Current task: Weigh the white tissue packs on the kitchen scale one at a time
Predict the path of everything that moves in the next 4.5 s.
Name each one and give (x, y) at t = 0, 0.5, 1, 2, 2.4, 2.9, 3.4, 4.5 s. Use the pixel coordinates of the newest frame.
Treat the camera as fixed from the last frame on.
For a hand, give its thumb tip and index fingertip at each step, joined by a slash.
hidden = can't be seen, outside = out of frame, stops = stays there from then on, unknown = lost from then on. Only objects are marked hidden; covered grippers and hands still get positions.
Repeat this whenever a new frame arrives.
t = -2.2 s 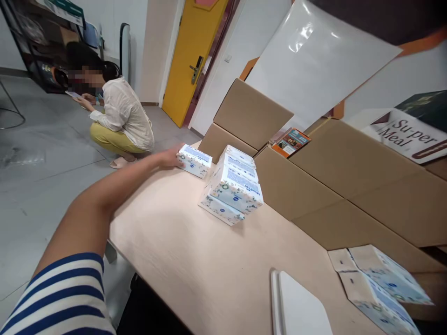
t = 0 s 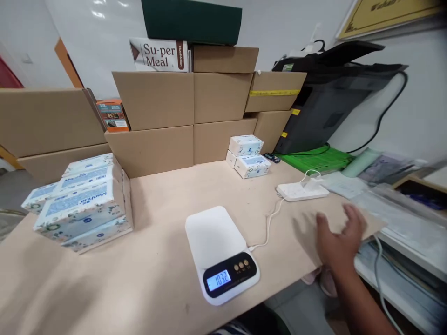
white floral tissue pack: (246, 145) (246, 145) (240, 155) (221, 184) (224, 181) (232, 175) (226, 211) (223, 217)

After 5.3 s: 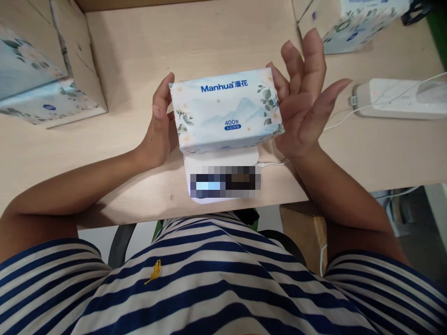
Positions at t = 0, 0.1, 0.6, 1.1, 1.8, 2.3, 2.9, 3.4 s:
white floral tissue pack: (226, 110) (227, 110) (227, 108) (221, 123) (212, 131) outside outside outside
left hand: (158, 103)/(179, 72) (157, 103)/(180, 72) (139, 107)/(165, 68) (186, 174)/(165, 79) (203, 185)/(152, 90) unknown
right hand: (341, 87)/(302, 23) (342, 81)/(299, 27) (344, 62)/(295, 34) (265, 147)/(257, 73) (247, 141)/(296, 57) unknown

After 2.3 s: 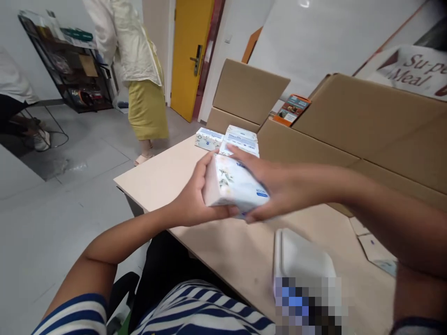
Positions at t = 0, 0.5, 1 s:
white floral tissue pack: (236, 186) (194, 116) (209, 130)
left hand: (233, 215)/(217, 149) (165, 167)/(154, 160) (165, 167)/(155, 163)
right hand: (252, 223)/(224, 145) (190, 134)/(192, 99) (206, 134)/(211, 124)

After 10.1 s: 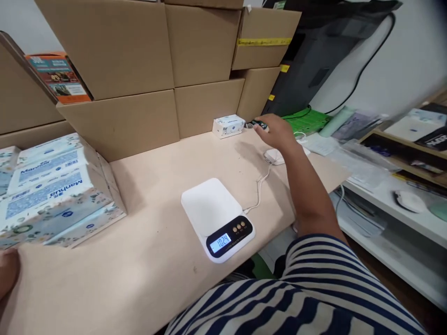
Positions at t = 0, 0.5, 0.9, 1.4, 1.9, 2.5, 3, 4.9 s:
white floral tissue pack: (228, 126) (220, 131) (194, 149) (186, 163) (212, 178) (217, 196) (217, 196) hidden
right hand: (255, 124)/(256, 119) (216, 131)/(221, 126) (196, 149)/(196, 143) (186, 152)/(189, 157) (236, 179)/(215, 156) (257, 153)/(236, 131) (250, 157)/(233, 141) (245, 165)/(236, 146)

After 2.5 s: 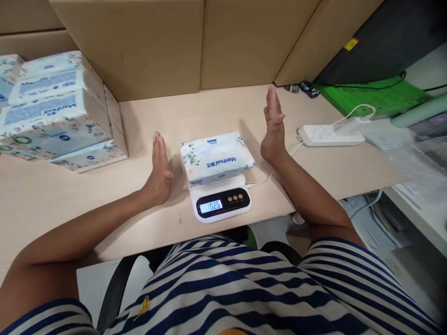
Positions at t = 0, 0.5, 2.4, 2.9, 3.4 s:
white floral tissue pack: (217, 158) (217, 158) hidden (225, 150) (225, 150)
left hand: (168, 176)/(159, 130) (181, 185)/(174, 131) unknown
right hand: (286, 115)/(269, 82) (274, 120)/(259, 96) (263, 131)/(261, 105) stops

